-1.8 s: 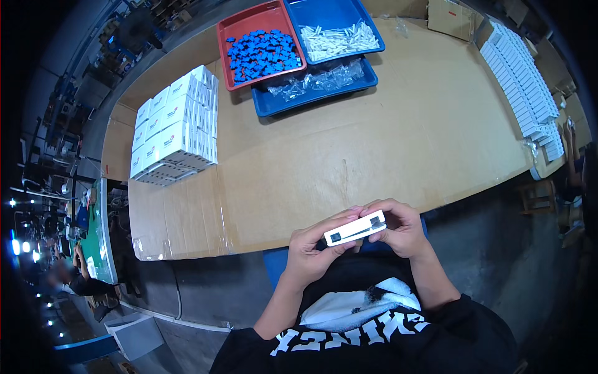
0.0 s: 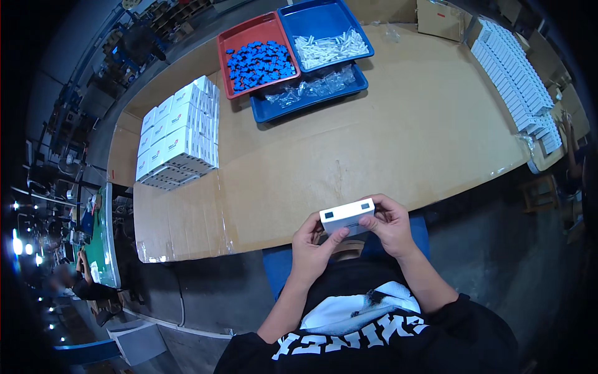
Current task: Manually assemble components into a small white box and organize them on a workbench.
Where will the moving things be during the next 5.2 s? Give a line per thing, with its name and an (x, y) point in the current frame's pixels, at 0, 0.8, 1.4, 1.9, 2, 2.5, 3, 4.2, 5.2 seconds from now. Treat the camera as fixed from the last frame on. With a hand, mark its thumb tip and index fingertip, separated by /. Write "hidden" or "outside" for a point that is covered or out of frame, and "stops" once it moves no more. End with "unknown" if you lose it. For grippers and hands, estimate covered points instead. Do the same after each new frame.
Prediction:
small white square plastic box: (348, 217) (343, 213) (340, 206) (336, 204) (332, 203) (343, 219) (346, 221) (336, 233) (341, 216)
left hand: (344, 232)/(337, 217) (338, 221)/(333, 211) (334, 217)/(332, 205) (329, 211)/(330, 203) (324, 210)/(325, 203) (340, 229)/(336, 213) (341, 229)/(336, 215) (337, 233)/(324, 206) (332, 234)/(333, 218)
right hand: (360, 224)/(356, 207) (353, 216)/(352, 197) (350, 215)/(351, 185) (346, 212)/(349, 190) (342, 220)/(344, 194) (351, 226)/(348, 200) (350, 223)/(348, 208) (349, 244)/(347, 231) (370, 215)/(362, 199)

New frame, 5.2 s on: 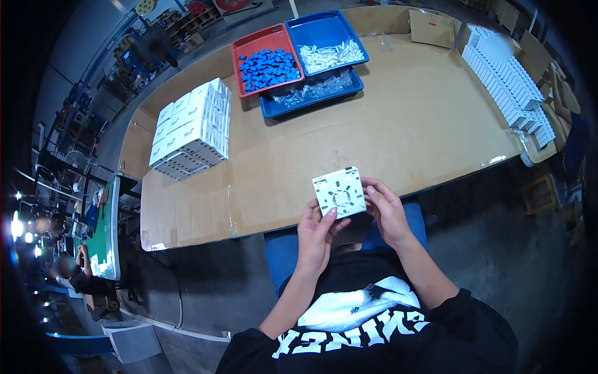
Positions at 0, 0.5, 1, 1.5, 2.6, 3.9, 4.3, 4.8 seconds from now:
small white square plastic box: (339, 194) (378, 190) (482, 153) (535, 132) (543, 123) hidden hidden hidden
left hand: (330, 209)/(332, 197) (363, 225)/(361, 201) (372, 195)/(374, 188) (388, 187)/(384, 173) (381, 194)/(379, 174) (396, 186)/(390, 174) (385, 179)/(385, 173) (248, 202)/(242, 194)
right hand: (366, 193)/(358, 180) (369, 193)/(374, 174) (492, 159)/(488, 156) (541, 135)/(538, 133) (549, 112)/(545, 114) (503, 150)/(503, 141) (417, 196)/(414, 190) (375, 143)/(371, 139)

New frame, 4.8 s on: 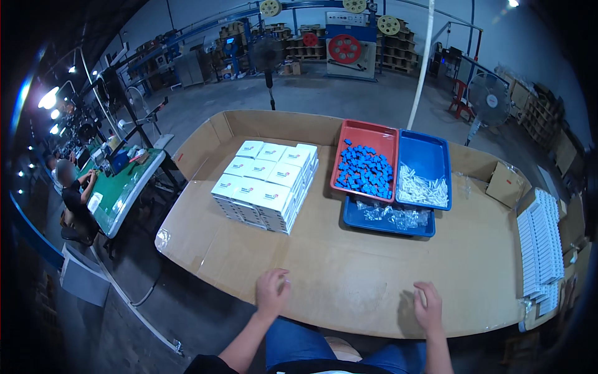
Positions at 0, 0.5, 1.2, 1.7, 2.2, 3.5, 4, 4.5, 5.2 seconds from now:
small white square plastic box: (306, 150) (306, 150) (306, 152) (311, 130) (354, 153) (371, 303) (374, 316) (375, 316) (374, 322)
left hand: (289, 284)/(287, 275) (278, 276)/(269, 264) (280, 278)/(267, 263) (279, 277)/(268, 263) (278, 273)/(267, 261) (374, 305)/(369, 279) (363, 300)/(377, 303) (374, 313)/(368, 297) (371, 315)/(379, 316)
right hand: (419, 292)/(418, 287) (346, 170)/(346, 166) (307, 156)/(316, 154) (312, 133)/(319, 127) (365, 167)/(375, 152) (383, 307)/(370, 302) (367, 331)/(381, 305) (386, 319)/(383, 300) (371, 336)/(380, 308)

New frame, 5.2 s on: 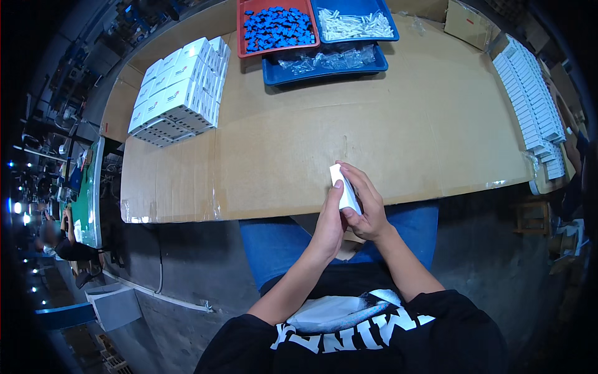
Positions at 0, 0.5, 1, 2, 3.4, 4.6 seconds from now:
small white square plastic box: (345, 190) (344, 190) (343, 189) (323, 183) (325, 191) (325, 200)
left hand: (335, 182)/(352, 182) (335, 186)/(351, 185) (335, 186)/(350, 184) (312, 182)/(312, 162) (313, 192)/(319, 164) (337, 226)/(316, 169)
right hand: (342, 211)/(342, 169) (349, 212)/(345, 173) (350, 211)/(344, 173) (329, 206)/(330, 176) (337, 205)/(334, 178) (327, 207)/(330, 178)

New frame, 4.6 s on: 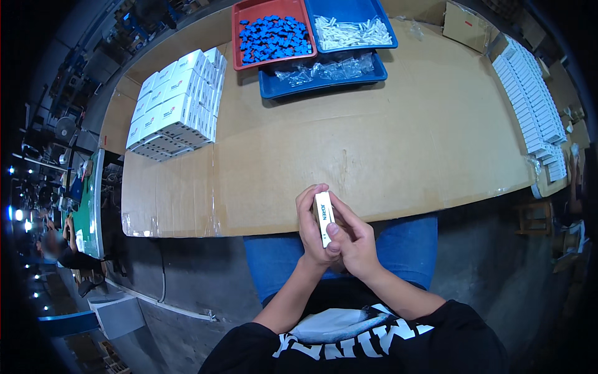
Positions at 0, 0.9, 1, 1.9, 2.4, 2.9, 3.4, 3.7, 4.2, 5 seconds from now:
small white square plastic box: (325, 219) (323, 227) (322, 226) (348, 217) (352, 201) (321, 200) (321, 201) (319, 202) (316, 200) (329, 199)
left hand: (338, 246)/(316, 187) (311, 252)/(317, 198) (309, 252)/(316, 198) (327, 197)/(355, 196) (348, 210)/(338, 185) (311, 198)/(323, 188) (318, 197)/(317, 185) (314, 198)/(327, 194) (308, 194)/(321, 191) (321, 199)/(319, 175)
right hand: (327, 226)/(330, 195) (329, 231)/(327, 204) (329, 231)/(327, 204) (337, 245)/(343, 199) (379, 190)/(349, 180) (337, 222)/(334, 196) (337, 220)/(334, 199) (335, 221)/(333, 201) (337, 217)/(330, 200) (333, 224)/(335, 193)

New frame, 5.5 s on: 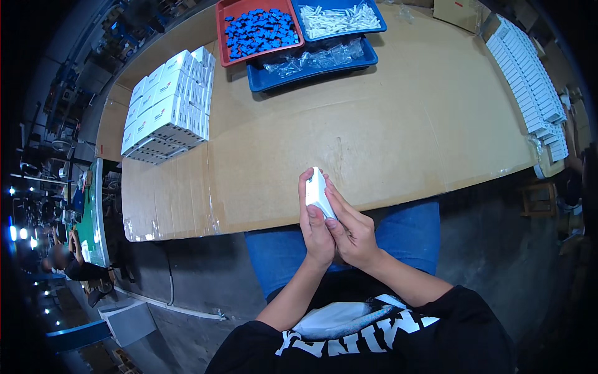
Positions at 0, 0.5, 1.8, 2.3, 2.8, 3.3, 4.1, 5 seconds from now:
small white square plastic box: (319, 194) (314, 200) (320, 217) (319, 194) (344, 208) (344, 201) (319, 191) (317, 196)
left hand: (306, 208)/(312, 173) (305, 212)/(302, 172) (311, 240)/(312, 189) (310, 210)/(311, 169) (319, 186)/(349, 184) (317, 189)/(352, 189) (317, 188)/(325, 180) (312, 192)/(327, 196)
right hand: (327, 220)/(326, 191) (324, 218)/(322, 191) (326, 219)/(323, 192) (336, 204)/(333, 179) (336, 233)/(338, 189) (339, 230)/(341, 183) (336, 213)/(334, 187) (334, 215)/(331, 194)

